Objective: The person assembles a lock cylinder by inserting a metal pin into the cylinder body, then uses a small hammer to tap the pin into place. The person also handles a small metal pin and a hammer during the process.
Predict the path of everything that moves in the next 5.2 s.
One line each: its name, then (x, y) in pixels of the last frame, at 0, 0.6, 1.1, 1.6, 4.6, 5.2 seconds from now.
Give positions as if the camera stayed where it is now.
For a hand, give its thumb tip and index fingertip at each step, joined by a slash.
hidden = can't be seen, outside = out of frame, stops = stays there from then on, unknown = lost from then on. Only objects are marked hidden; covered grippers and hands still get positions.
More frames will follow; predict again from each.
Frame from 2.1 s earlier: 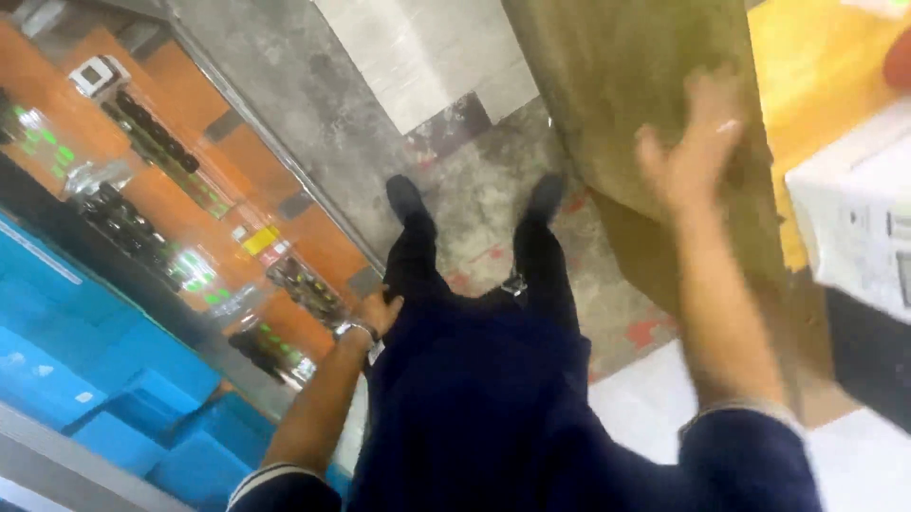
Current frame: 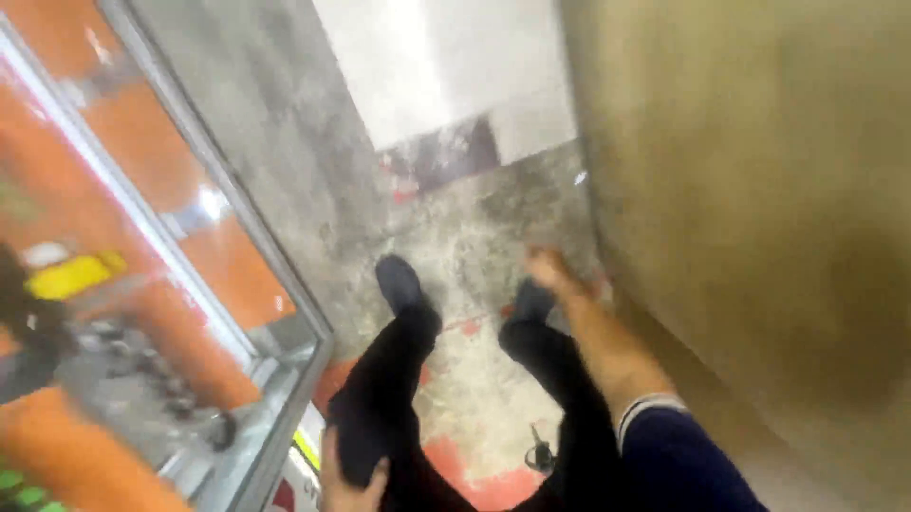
left hand: (386, 463)/(331, 427) outside/(561, 504) outside outside outside outside
right hand: (523, 255)/(528, 258) outside outside unknown

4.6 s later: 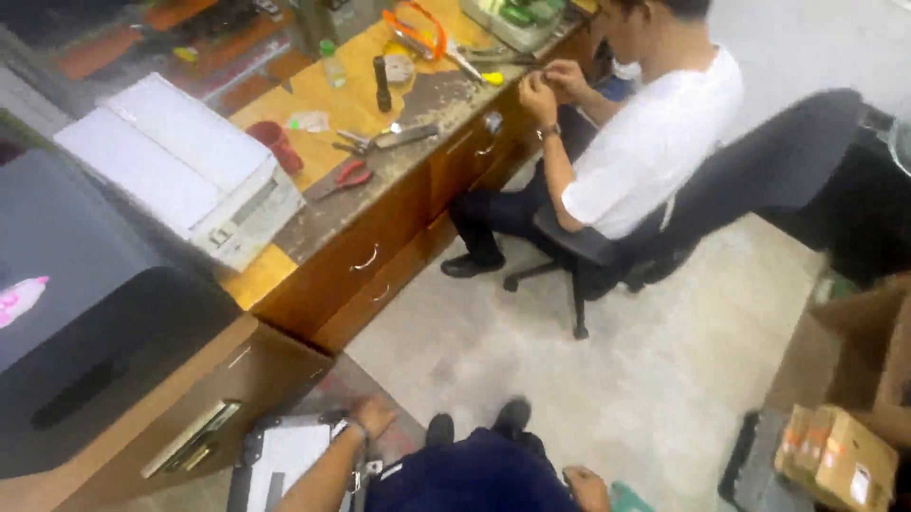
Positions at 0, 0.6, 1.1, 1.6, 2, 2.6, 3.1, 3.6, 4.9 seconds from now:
left hand: (404, 408)/(389, 424) (417, 464)/(423, 446) (378, 226)/(383, 232) (377, 198)/(380, 208) (379, 190)/(382, 200) (329, 226)/(335, 232) (309, 242)/(315, 244) (315, 218)/(319, 221) (307, 164)/(312, 168)
right hand: (566, 473)/(561, 479) (552, 303)/(554, 310) (406, 219)/(407, 216) (374, 182)/(376, 179) (377, 172)/(376, 173) (342, 124)/(342, 124) (343, 128)/(350, 130) (341, 129)/(349, 132) (333, 152)/(326, 149)

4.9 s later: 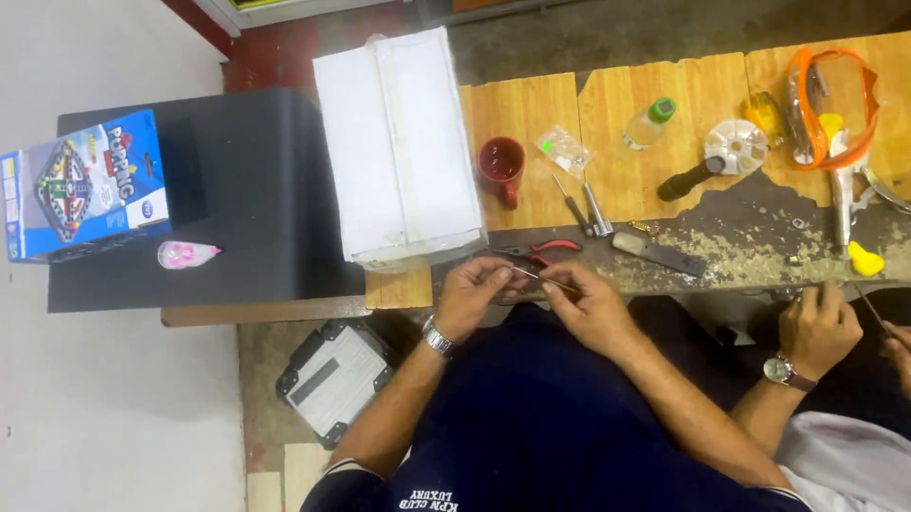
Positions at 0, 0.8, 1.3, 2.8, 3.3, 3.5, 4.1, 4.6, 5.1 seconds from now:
thin metal pick with brown handle: (547, 280) (553, 280) (554, 281) (547, 284) (547, 280) (548, 278) (552, 278) (558, 272) (592, 257)
left hand: (510, 270)/(514, 268) (520, 268)/(524, 263) (520, 267)/(527, 267) (521, 264)/(524, 260) (525, 261)/(522, 258) (528, 259)/(525, 256) (531, 261)/(529, 258) (537, 267)/(534, 240) (536, 263)/(533, 229)
right hand: (546, 286)/(541, 273) (550, 284)/(546, 272) (552, 288)/(548, 276) (547, 294)/(545, 280) (550, 292)/(548, 277) (552, 287)/(549, 274) (558, 288)/(552, 275) (562, 281)/(557, 269) (596, 262)/(590, 251)

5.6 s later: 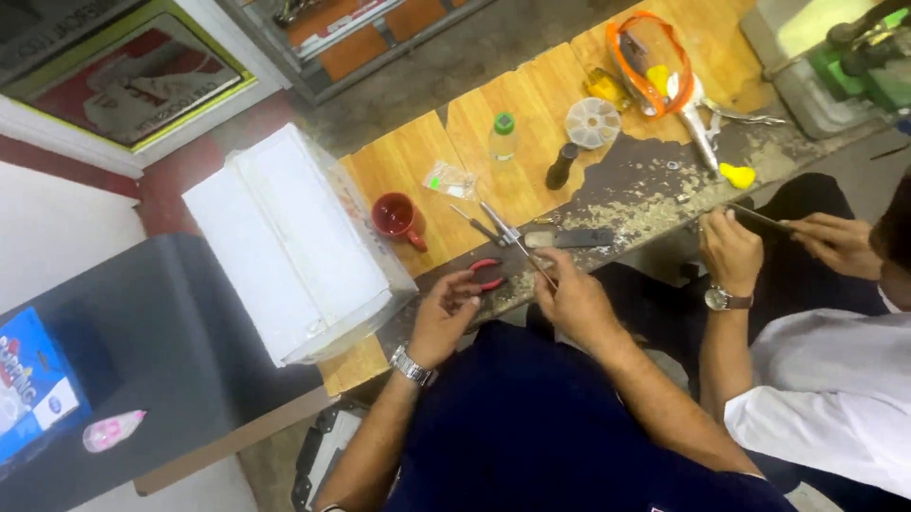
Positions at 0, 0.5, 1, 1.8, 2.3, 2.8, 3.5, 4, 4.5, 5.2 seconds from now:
silver metal lock cylinder: (501, 226) (501, 226) (501, 226) (501, 226) (501, 226) (502, 226) (478, 222) (457, 224) (439, 226) (295, 249)
thin metal pick with brown handle: (538, 266) (544, 265) (568, 266) (556, 248) (558, 247) (548, 248) (518, 241) (499, 244) (483, 243) (352, 261)
left hand: (477, 301)/(471, 272) (512, 284)/(507, 266) (499, 258)/(497, 224) (511, 260)/(492, 233) (514, 251)/(499, 239) (514, 252)/(503, 238) (488, 253)/(476, 236) (466, 260)/(454, 240) (446, 258)/(436, 230) (299, 257)/(332, 240)
right hand: (540, 283)/(541, 257) (547, 276)/(549, 255) (568, 278)/(565, 264) (550, 257)/(550, 247) (552, 255)/(551, 243) (540, 258)/(538, 244) (501, 248)/(494, 227) (480, 253)/(479, 243) (464, 253)/(462, 245) (334, 273)/(327, 265)

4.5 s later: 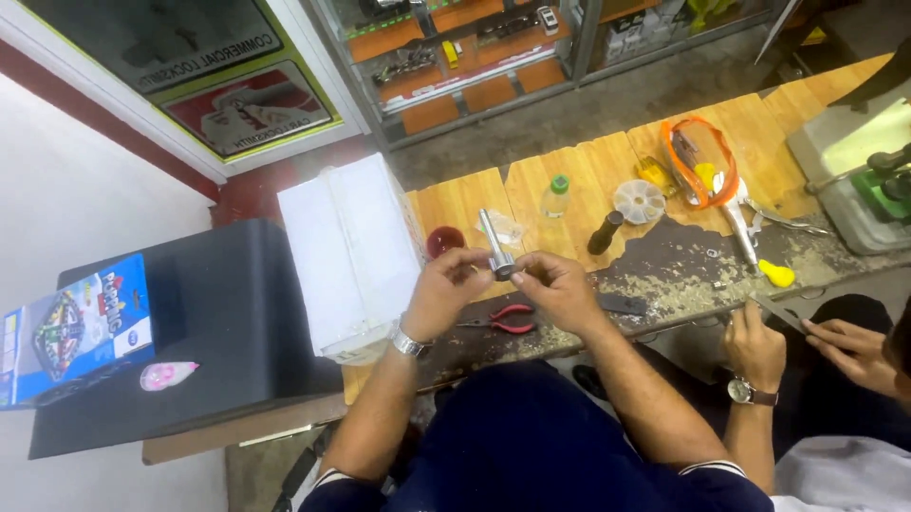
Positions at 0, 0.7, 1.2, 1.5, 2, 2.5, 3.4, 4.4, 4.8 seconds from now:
silver metal lock cylinder: (495, 247) (372, 241) (206, 281) (215, 225) (361, 162) (437, 196) (433, 258) (370, 341) (369, 344)
thin metal pick with brown handle: (531, 270) (417, 259) (333, 283) (332, 253) (458, 221) (611, 242) (620, 236) hidden hidden
black flashlight: (605, 232) (605, 232) (605, 232) (605, 232) (605, 232) (605, 232) (606, 229) (413, 239) (421, 235)
left hand: (497, 274)/(492, 251) (376, 246)/(403, 241) (205, 283)/(242, 273) (204, 229)/(250, 225) (355, 158)/(388, 171) (440, 196)/(460, 212) (435, 260)/(454, 270) (381, 347)/(390, 361) (379, 349)/(388, 363)
right hand: (513, 276)/(512, 269) (400, 266)/(395, 259) (346, 292)/(340, 276) (354, 268)/(342, 248) (464, 239)/(458, 218) (608, 250)/(613, 239) (595, 234)/(612, 225) (407, 257)/(415, 238) (413, 253)/(411, 237)

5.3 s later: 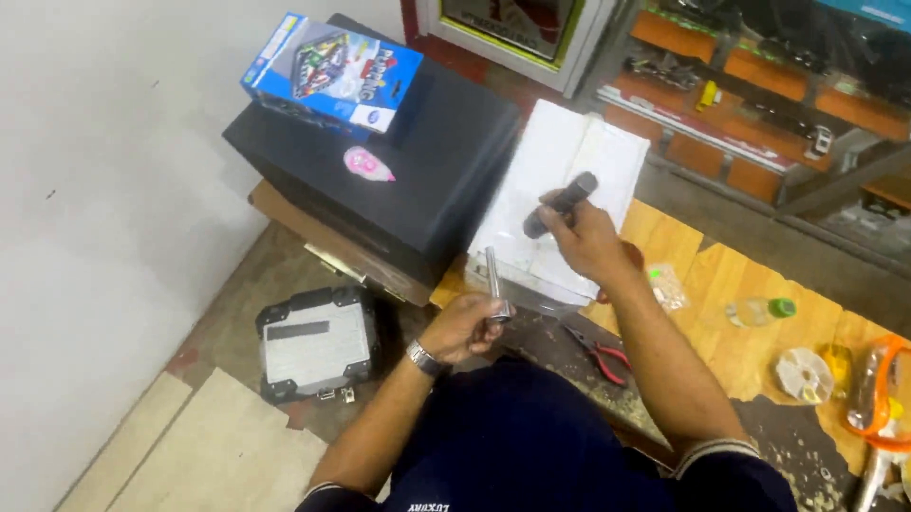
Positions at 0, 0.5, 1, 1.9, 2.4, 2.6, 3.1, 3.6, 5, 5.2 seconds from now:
silver metal lock cylinder: (495, 289) (444, 301) (446, 300) (452, 306) (453, 307) (452, 305) (449, 306) (454, 319) (483, 305) (482, 300)
black flashlight: (559, 205) (493, 186) (491, 202) (527, 142) (518, 146) (505, 151) (504, 186) (520, 177) (549, 196) (549, 192)
left hand: (504, 302)/(496, 316) (453, 314)/(451, 330) (455, 312)/(452, 328) (463, 319)/(461, 334) (463, 320)/(463, 334) (464, 317)/(464, 331) (461, 318)/(458, 333) (467, 332)/(465, 343) (495, 321)/(488, 335) (493, 316)/(488, 329)
right hand: (543, 207)/(548, 202) (469, 198)/(476, 196) (468, 205)/(477, 204) (511, 145)/(525, 149) (503, 150)/(516, 156) (495, 165)/(508, 156) (500, 194)/(503, 192) (516, 174)/(521, 187) (547, 202)/(565, 191) (545, 202)/(563, 187)

